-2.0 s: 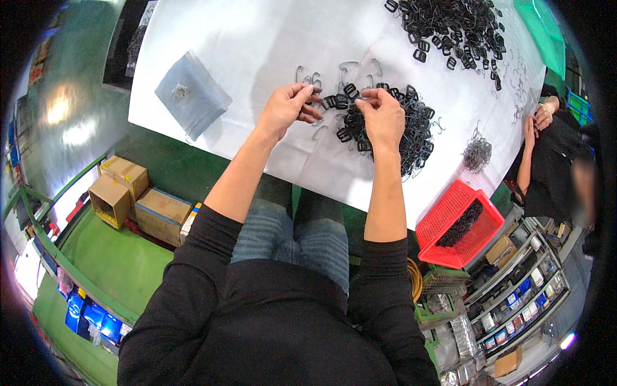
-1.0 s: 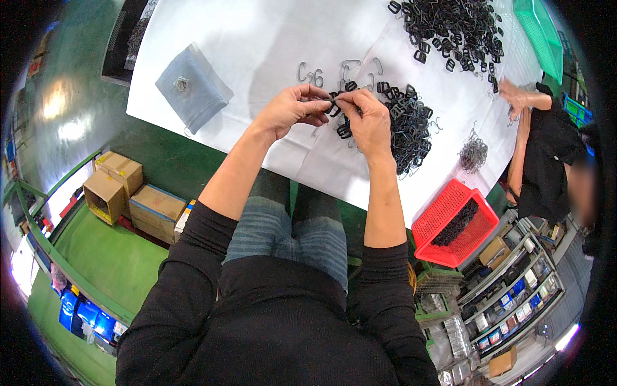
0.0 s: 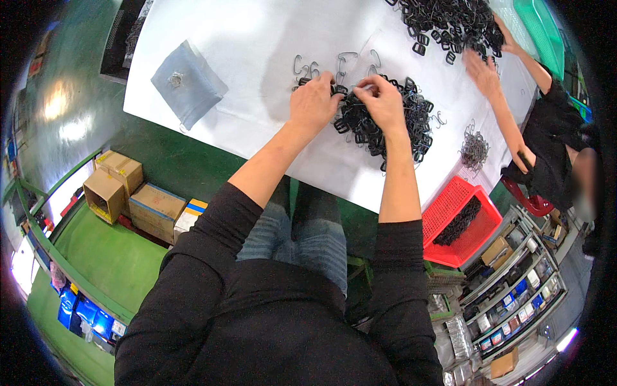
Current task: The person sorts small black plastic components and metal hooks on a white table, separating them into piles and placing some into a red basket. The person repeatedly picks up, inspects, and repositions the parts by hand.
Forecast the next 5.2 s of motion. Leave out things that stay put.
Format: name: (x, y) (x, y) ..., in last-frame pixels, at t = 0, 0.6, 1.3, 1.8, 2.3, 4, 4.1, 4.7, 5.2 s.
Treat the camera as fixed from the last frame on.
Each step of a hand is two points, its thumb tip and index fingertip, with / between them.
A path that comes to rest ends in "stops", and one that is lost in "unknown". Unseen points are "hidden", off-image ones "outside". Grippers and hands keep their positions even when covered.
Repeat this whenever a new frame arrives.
handful of black buckles: hidden hidden (310, 85) (284, 98) (327, 90) (272, 85) (271, 85) (268, 87) (318, 113)
handful of black buckles: hidden hidden (384, 117) hidden hidden (417, 138) (416, 138) (412, 145) (408, 151)
left hand: (337, 97)/(330, 85) (327, 88)/(325, 90) (311, 89)/(299, 82) (285, 82)/(297, 77) (341, 96)/(335, 85) (294, 83)/(286, 88) (293, 85)/(285, 89) (292, 89)/(286, 92) (337, 107)/(334, 106)
right hand: (359, 90)/(360, 88) (350, 92)/(351, 91) (382, 105)/(378, 101) (349, 98)/(356, 98) (390, 136)/(396, 136) (410, 112)/(410, 116) (408, 114)/(410, 117) (403, 120)/(405, 122) (405, 126)/(406, 129)

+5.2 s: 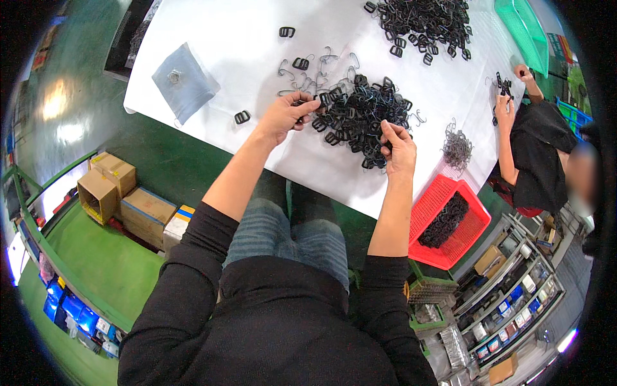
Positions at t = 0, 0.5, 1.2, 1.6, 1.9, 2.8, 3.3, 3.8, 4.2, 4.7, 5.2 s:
black plastic buckle: (286, 32) (286, 32) (286, 32) (286, 32) (286, 32) (286, 32) (286, 32) (286, 32) (286, 32) (307, 64) hidden
black plastic buckle: (301, 64) (301, 64) (301, 64) (301, 64) (301, 64) (301, 64) (301, 64) (287, 51) hidden hidden hidden
black plastic buckle: (242, 118) (242, 118) (242, 118) (242, 118) (242, 118) (242, 118) (242, 118) (242, 118) (242, 118) (242, 119) (408, 198)
handful of black buckles: (300, 110) (351, 135) (356, 150) (349, 136) (344, 143) (326, 106) (247, 88) (278, 69) (257, 71) (234, 126) hidden
handful of black buckles: (388, 146) (386, 149) (390, 159) (393, 154) (392, 157) hidden hidden hidden hidden hidden hidden
metal wire hook: hidden hidden hidden (372, 138) (367, 132) (349, 113) outside stops
metal wire hook: hidden hidden hidden hidden hidden hidden hidden (293, 44) (302, 31) (303, 10) (303, 10)
left hand: (318, 104)/(315, 104) (364, 125)/(363, 126) (371, 133)/(368, 134) (364, 127)/(360, 126) (364, 130)/(362, 132) (342, 109)/(338, 102) (252, 64)/(265, 73) (280, 43)/(300, 52) (261, 44)/(274, 57) (246, 127)/(237, 111) (409, 205)/(406, 196)
right hand: (383, 122)/(385, 126) (379, 124)/(379, 125) (390, 134)/(387, 132) (388, 145)/(388, 143) (404, 142)/(394, 139) (350, 116)/(357, 118) (314, 61)/(319, 64) (301, 46)/(301, 49) (305, 40)/(310, 40) (304, 69)/(312, 69) (439, 218)/(437, 215)

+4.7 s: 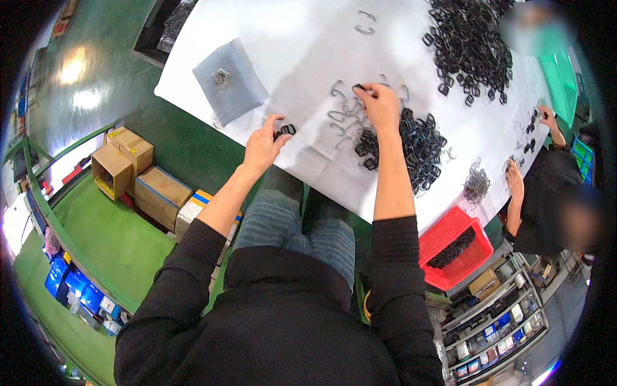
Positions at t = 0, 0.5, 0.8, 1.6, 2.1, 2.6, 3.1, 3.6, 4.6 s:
black plastic buckle: (286, 130) (426, 226) hidden hidden hidden hidden hidden hidden hidden
handful of black buckles: hidden hidden hidden hidden hidden hidden (425, 185) (423, 177) (419, 159)
left hand: (288, 137)/(281, 120) (426, 232)/(424, 223) (456, 241)/(466, 216) (363, 51)/(377, 34) (376, 113)/(387, 100) (386, 118)/(389, 109) (381, 113)/(377, 110) (377, 114)/(369, 103) (343, 108)/(335, 107)
right hand: (355, 91)/(362, 91) (448, 247)/(447, 243) (460, 257)/(470, 261) (404, 118)/(415, 110) (422, 152)/(425, 149) (420, 180)/(423, 176) (434, 176)/(431, 172) (422, 159)/(422, 148) (421, 149)/(418, 146)

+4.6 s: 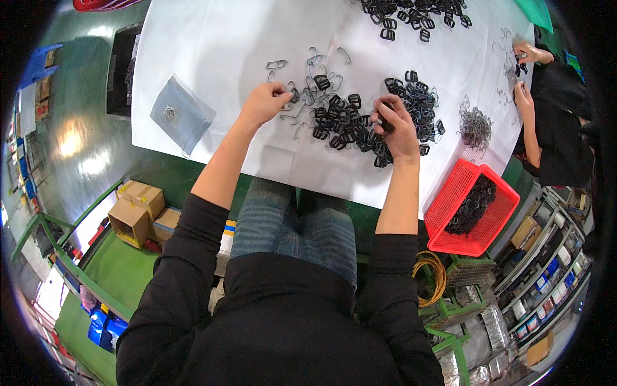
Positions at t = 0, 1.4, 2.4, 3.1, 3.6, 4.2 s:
handful of black buckles: hidden hidden (295, 104) (280, 112) (300, 109) hidden
handful of black buckles: (387, 119) hidden (370, 99) hidden hidden (397, 137)
left hand: (292, 97)/(286, 100) (325, 88)/(313, 74) (311, 86)/(319, 91) (301, 105)/(297, 107) (320, 109)/(310, 112) (315, 104)/(307, 107)
right hand: (383, 106)/(381, 105) (381, 121)/(387, 127) (356, 101)/(363, 96) (336, 113)/(339, 104) (359, 112)/(364, 113) (410, 135)/(398, 126)

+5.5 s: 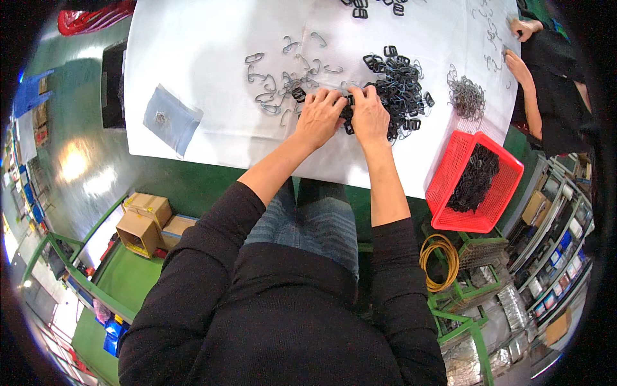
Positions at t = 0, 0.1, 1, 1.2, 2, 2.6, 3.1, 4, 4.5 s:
handful of black buckles: hidden hidden (265, 78) (271, 87) (283, 95) (293, 103) (303, 103) (247, 98) (276, 86)
handful of black buckles: hidden hidden hidden hidden hidden (352, 112) (379, 125) (376, 118) (374, 116)
left hand: (341, 121)/(342, 103) (333, 113)/(332, 100) (283, 78)/(278, 82) (279, 84)/(277, 79) (318, 79)/(309, 68) (304, 87)/(306, 91) (320, 106)/(310, 102) (250, 76)/(261, 81) (292, 86)/(287, 82)
right hand: (354, 105)/(354, 93) (353, 103)/(354, 94) (349, 97)/(350, 100) (331, 96)/(340, 92) (356, 96)/(358, 99) (341, 117)/(346, 113) (382, 106)/(372, 111) (354, 118)/(356, 110) (362, 115)/(366, 113)

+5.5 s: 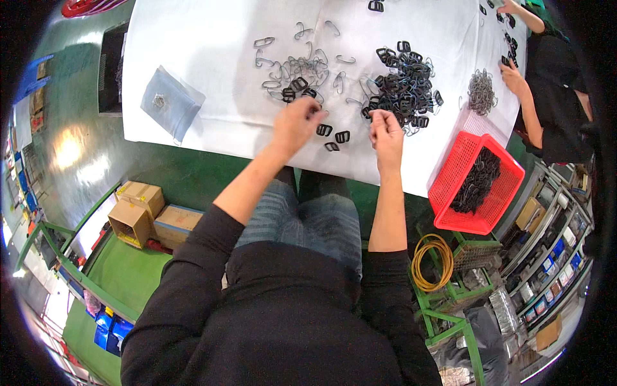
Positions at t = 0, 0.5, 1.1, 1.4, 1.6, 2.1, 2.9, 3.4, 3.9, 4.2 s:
handful of black buckles: hidden hidden hidden (271, 76) (244, 90) (269, 71) (244, 86) (302, 104) (315, 96) (325, 87)
handful of black buckles: (375, 134) (369, 152) hidden hidden hidden (358, 113) (336, 98) (364, 98) hidden hidden
left hand: (327, 118)/(319, 110) (327, 143)/(322, 129) (295, 85)/(289, 80) (286, 74)/(284, 70) (246, 70)/(256, 73) (281, 71)/(274, 67) (258, 76)/(265, 78) (307, 108)/(309, 99) (335, 80)/(336, 92) (347, 84)/(352, 82)
right hand: (375, 114)/(373, 116) (360, 154)/(360, 147) (326, 147)/(331, 140) (321, 112)/(322, 107) (289, 97)/(302, 92) (353, 105)/(352, 100) (327, 79)/(326, 79) (353, 93)/(359, 98) (373, 99)/(376, 104) (382, 97)/(386, 99)

